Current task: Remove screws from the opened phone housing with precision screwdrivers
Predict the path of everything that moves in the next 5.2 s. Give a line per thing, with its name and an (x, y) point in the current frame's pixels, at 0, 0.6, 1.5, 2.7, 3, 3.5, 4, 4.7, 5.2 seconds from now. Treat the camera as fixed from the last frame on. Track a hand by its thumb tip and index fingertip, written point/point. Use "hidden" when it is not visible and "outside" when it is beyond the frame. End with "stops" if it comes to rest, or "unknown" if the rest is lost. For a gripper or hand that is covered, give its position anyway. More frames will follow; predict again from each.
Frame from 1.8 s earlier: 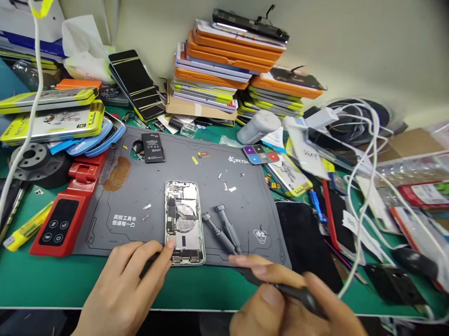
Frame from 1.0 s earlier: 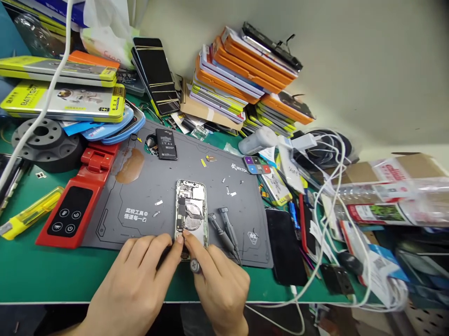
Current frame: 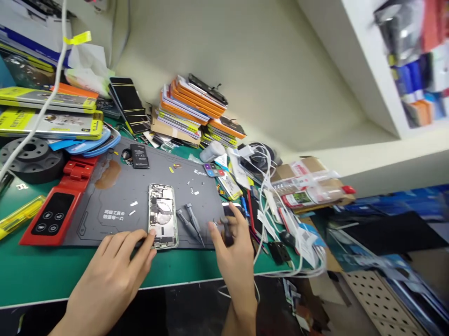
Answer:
gray precision screwdriver: (226, 229) (209, 224) (186, 216) stops
gray precision screwdriver: (194, 221) (199, 220) (152, 230) (171, 239) (169, 240) (203, 237) (185, 234) (187, 230) (183, 246)
left hand: (147, 252)/(152, 233) (85, 276)/(97, 282) (75, 251)/(86, 247) (131, 258)/(141, 253) (129, 258)/(135, 259) (138, 253)/(140, 236) (138, 255)/(145, 247) (139, 253)/(146, 246) (143, 262)/(146, 254)
right hand: (211, 222)/(225, 204) (194, 217)/(194, 214) (160, 234)/(156, 215) (173, 239)/(185, 213) (168, 244)/(182, 218) (202, 234)/(225, 216) (174, 236)/(197, 226) (171, 233)/(199, 219) (184, 252)/(216, 222)

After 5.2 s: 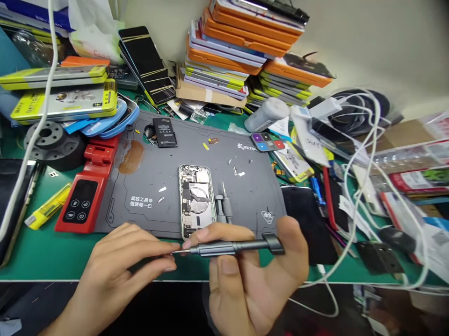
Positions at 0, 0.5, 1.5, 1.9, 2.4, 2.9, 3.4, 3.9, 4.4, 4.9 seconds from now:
gray precision screwdriver: (226, 247) (221, 245) (215, 248) (213, 246) (211, 245) (228, 232) (216, 228) (214, 230) (209, 229) (235, 236)
left hand: (173, 260)/(177, 251) (166, 255)/(170, 258) (163, 258)/(170, 258) (164, 258)/(170, 260) (172, 279)/(170, 250) (161, 247)/(168, 251) (163, 248)/(171, 252) (164, 248)/(170, 256) (136, 254)/(145, 248) (123, 217)/(124, 206)
right hand: (229, 258)/(294, 226) (225, 249)/(277, 219) (218, 253)/(268, 228) (216, 252)/(260, 224) (225, 252)/(263, 220) (212, 232)/(260, 226) (212, 239)/(240, 226) (224, 233)/(236, 222) (220, 228)/(237, 226) (221, 234)/(243, 227)

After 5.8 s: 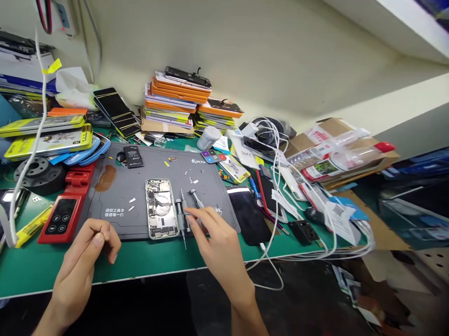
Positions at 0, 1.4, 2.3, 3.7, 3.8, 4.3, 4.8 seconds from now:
gray precision screwdriver: (182, 222) (195, 214) (166, 225) (159, 224) (159, 224) (179, 212) (165, 210)
left hand: (102, 230)/(106, 244) (103, 230)/(109, 253) (129, 243)/(135, 247) (132, 250)/(136, 253) (132, 251)/(137, 251) (136, 247)/(144, 249) (139, 248)/(146, 249)
right hand: (190, 218)/(183, 213) (193, 214)/(211, 191) (175, 226)/(185, 199) (168, 222)/(174, 195) (168, 222)/(173, 195) (175, 217)/(190, 198) (161, 219)/(167, 196)

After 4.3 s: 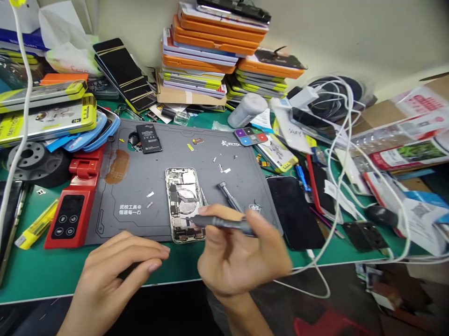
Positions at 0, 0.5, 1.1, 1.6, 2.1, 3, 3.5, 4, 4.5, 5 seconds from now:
gray precision screwdriver: (219, 223) (192, 212) (182, 215) (191, 217) (195, 223) (248, 218) (239, 218) (202, 220) (185, 212) (211, 230)
small dull metal bracket: (149, 204) (149, 204) (149, 204) (149, 206) (155, 224) (177, 228) (177, 232) hidden hidden hidden
left hand: (156, 259)/(166, 262) (160, 262)/(169, 262) (153, 252)/(162, 249) (145, 214)/(146, 205) (154, 229)/(154, 226) (174, 232)/(178, 230) (172, 237)/(175, 233) (137, 245)/(139, 254) (134, 247)/(135, 254) (167, 259)/(175, 254)
right hand: (210, 227)/(249, 212) (186, 222)/(204, 203) (196, 219)/(197, 204) (199, 225)/(203, 212) (195, 222)/(200, 212) (228, 222)/(306, 211) (223, 223)/(280, 206) (194, 228)/(216, 208) (185, 222)/(202, 193) (206, 231)/(236, 187)

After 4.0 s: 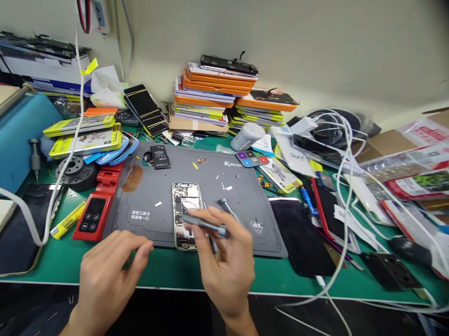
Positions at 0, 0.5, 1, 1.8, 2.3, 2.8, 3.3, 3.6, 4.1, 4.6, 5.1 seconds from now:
gray precision screwdriver: (201, 223) (188, 215) (208, 230) (203, 232) (203, 233) (215, 232) (206, 227) (198, 228) (194, 236) (197, 231) (172, 210)
left hand: (147, 239)/(148, 248) (145, 240)/(145, 248) (171, 254)/(178, 251) (163, 257)/(172, 265) (166, 267)/(176, 265) (172, 249)/(180, 234) (170, 248)/(180, 233) (167, 250)/(178, 234) (168, 250)/(179, 236) (151, 252)/(157, 262) (143, 253)/(147, 268)
right hand: (196, 232)/(212, 212) (188, 224)/(202, 200) (205, 232)/(229, 197) (201, 239)/(220, 199) (204, 238)/(218, 198) (205, 235)/(236, 219) (199, 233)/(221, 217) (202, 242)/(215, 221) (211, 237)/(211, 227) (192, 230)/(204, 211) (176, 216)/(189, 198)

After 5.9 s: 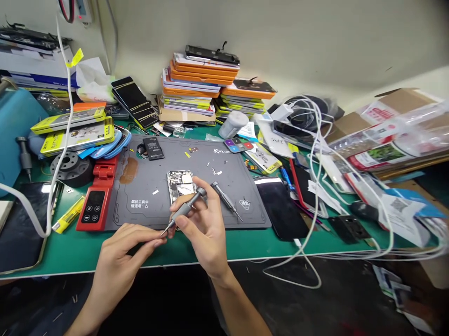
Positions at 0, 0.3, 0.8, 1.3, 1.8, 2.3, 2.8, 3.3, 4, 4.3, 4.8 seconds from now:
gray precision screwdriver: (183, 211) (184, 211) (197, 215) (194, 209) (187, 210) (192, 213) (242, 210) (241, 214) (236, 211) (235, 211) (184, 193)
small shiny metal bracket: (155, 192) (155, 192) (155, 192) (155, 192) (155, 192) (155, 192) (154, 192) (175, 211) (176, 209) (176, 209) hidden
left hand: (158, 238)/(165, 240) (158, 239)/(165, 240) (160, 236)/(165, 237) (161, 235)/(167, 236) (160, 237)/(165, 237) (151, 204)/(150, 197) (157, 193)/(152, 196) (179, 209)/(175, 211) (176, 207)/(171, 213) (176, 208)/(173, 213) (164, 218)/(166, 218)
right hand: (180, 216)/(194, 180) (180, 217)/(193, 181) (192, 219)/(212, 202) (189, 215)/(202, 195) (186, 219)/(197, 199) (199, 214)/(197, 201) (238, 213)/(271, 199) (238, 217)/(270, 202) (237, 214)/(264, 196) (236, 214)/(264, 198) (192, 200)/(186, 195)

